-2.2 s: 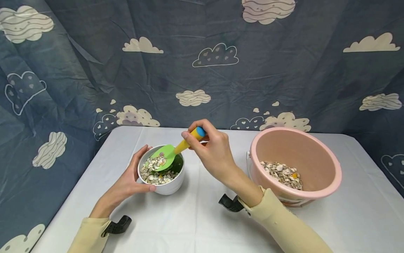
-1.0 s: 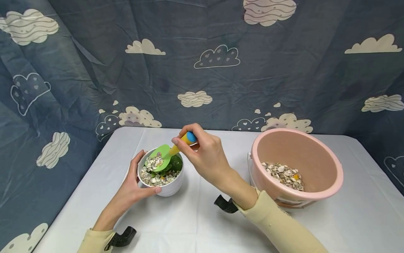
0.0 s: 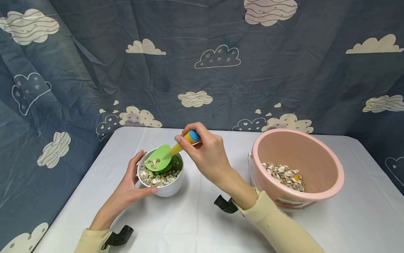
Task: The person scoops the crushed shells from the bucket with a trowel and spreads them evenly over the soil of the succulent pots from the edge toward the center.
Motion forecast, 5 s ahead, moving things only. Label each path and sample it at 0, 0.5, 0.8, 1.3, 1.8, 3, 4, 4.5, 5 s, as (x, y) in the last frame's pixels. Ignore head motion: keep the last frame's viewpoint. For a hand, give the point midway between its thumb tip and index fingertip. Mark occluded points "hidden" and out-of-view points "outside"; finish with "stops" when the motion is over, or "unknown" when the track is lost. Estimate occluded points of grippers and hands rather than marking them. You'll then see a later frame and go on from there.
green trowel with yellow handle: (171, 151) (172, 151) (170, 151) (167, 152) (164, 152) (174, 148) (198, 148) (227, 151) (264, 145)
left hand: (157, 168) (157, 166) (158, 166) (158, 167) (156, 168) (156, 168) (159, 167) (171, 161) (184, 155)
right hand: (186, 137) (187, 136) (183, 135) (178, 134) (172, 137) (190, 131) (235, 131) (268, 137) (313, 135)

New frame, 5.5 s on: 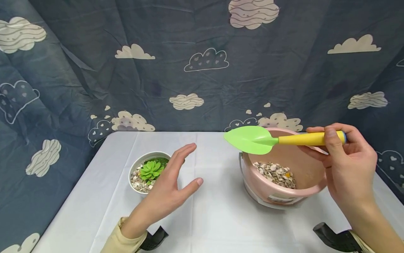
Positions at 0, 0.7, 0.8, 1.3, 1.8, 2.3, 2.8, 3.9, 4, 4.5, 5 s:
green trowel with yellow handle: (279, 141) (300, 146) (300, 147) (291, 157) (287, 159) (287, 149) (291, 152) (295, 169) (295, 170) (289, 172) (288, 171)
left hand: (206, 162) (227, 162) (231, 162) (245, 157) (258, 155) stops
right hand: (327, 130) (344, 136) (344, 137) (319, 146) (314, 146) (303, 139) (303, 141) (296, 146) (295, 146) (291, 147) (289, 145)

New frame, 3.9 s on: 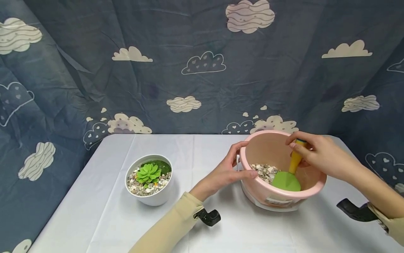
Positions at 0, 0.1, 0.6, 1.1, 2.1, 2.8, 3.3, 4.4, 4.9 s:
green trowel with yellow handle: (292, 171) (292, 172) (286, 174) (285, 173) (274, 162) (280, 159) (288, 159) (298, 156) (299, 157)
right hand: (292, 148) (292, 148) (288, 149) (285, 147) (287, 137) (301, 135) (315, 136) (337, 142) (339, 143)

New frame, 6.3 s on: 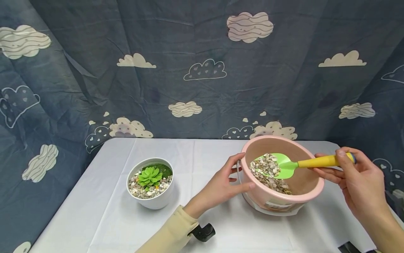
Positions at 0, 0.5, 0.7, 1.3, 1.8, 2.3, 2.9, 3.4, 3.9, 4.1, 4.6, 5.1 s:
green trowel with yellow handle: (299, 164) (300, 164) (302, 164) (305, 160) (298, 157) (284, 158) (273, 157) (269, 156) (264, 159) (262, 159) (256, 159) (246, 158)
left hand: (254, 167) (252, 169) (248, 170) (237, 169) (226, 169) (210, 167) (192, 167) (167, 171) (155, 178) (153, 179) stops
right hand: (338, 151) (340, 151) (343, 152) (347, 147) (339, 143) (323, 142) (310, 142) (307, 141) (303, 143) (299, 143) (291, 141) (282, 141)

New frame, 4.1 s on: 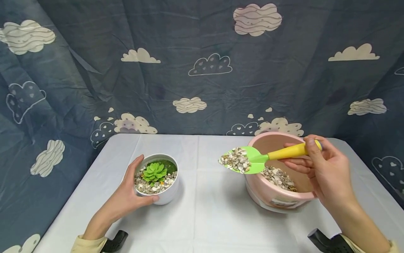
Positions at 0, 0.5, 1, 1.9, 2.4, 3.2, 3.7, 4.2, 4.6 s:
green trowel with yellow handle: (268, 156) (262, 156) (252, 155) (234, 156) (221, 159) (204, 164) (197, 163) (193, 157) (192, 154)
right hand: (307, 140) (299, 139) (289, 139) (268, 139) (255, 141) (235, 145) (227, 146) (224, 143) (222, 141)

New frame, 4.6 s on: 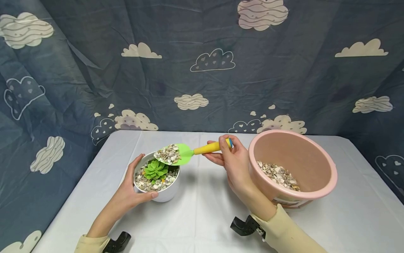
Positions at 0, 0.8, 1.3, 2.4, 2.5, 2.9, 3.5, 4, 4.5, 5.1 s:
green trowel with yellow handle: (194, 152) (192, 150) (187, 152) (181, 152) (180, 152) (179, 151) (178, 151) (176, 152) stops
right hand: (224, 139) (220, 136) (215, 135) (206, 132) (205, 132) (203, 130) (199, 128) (197, 132) (195, 131) (193, 133)

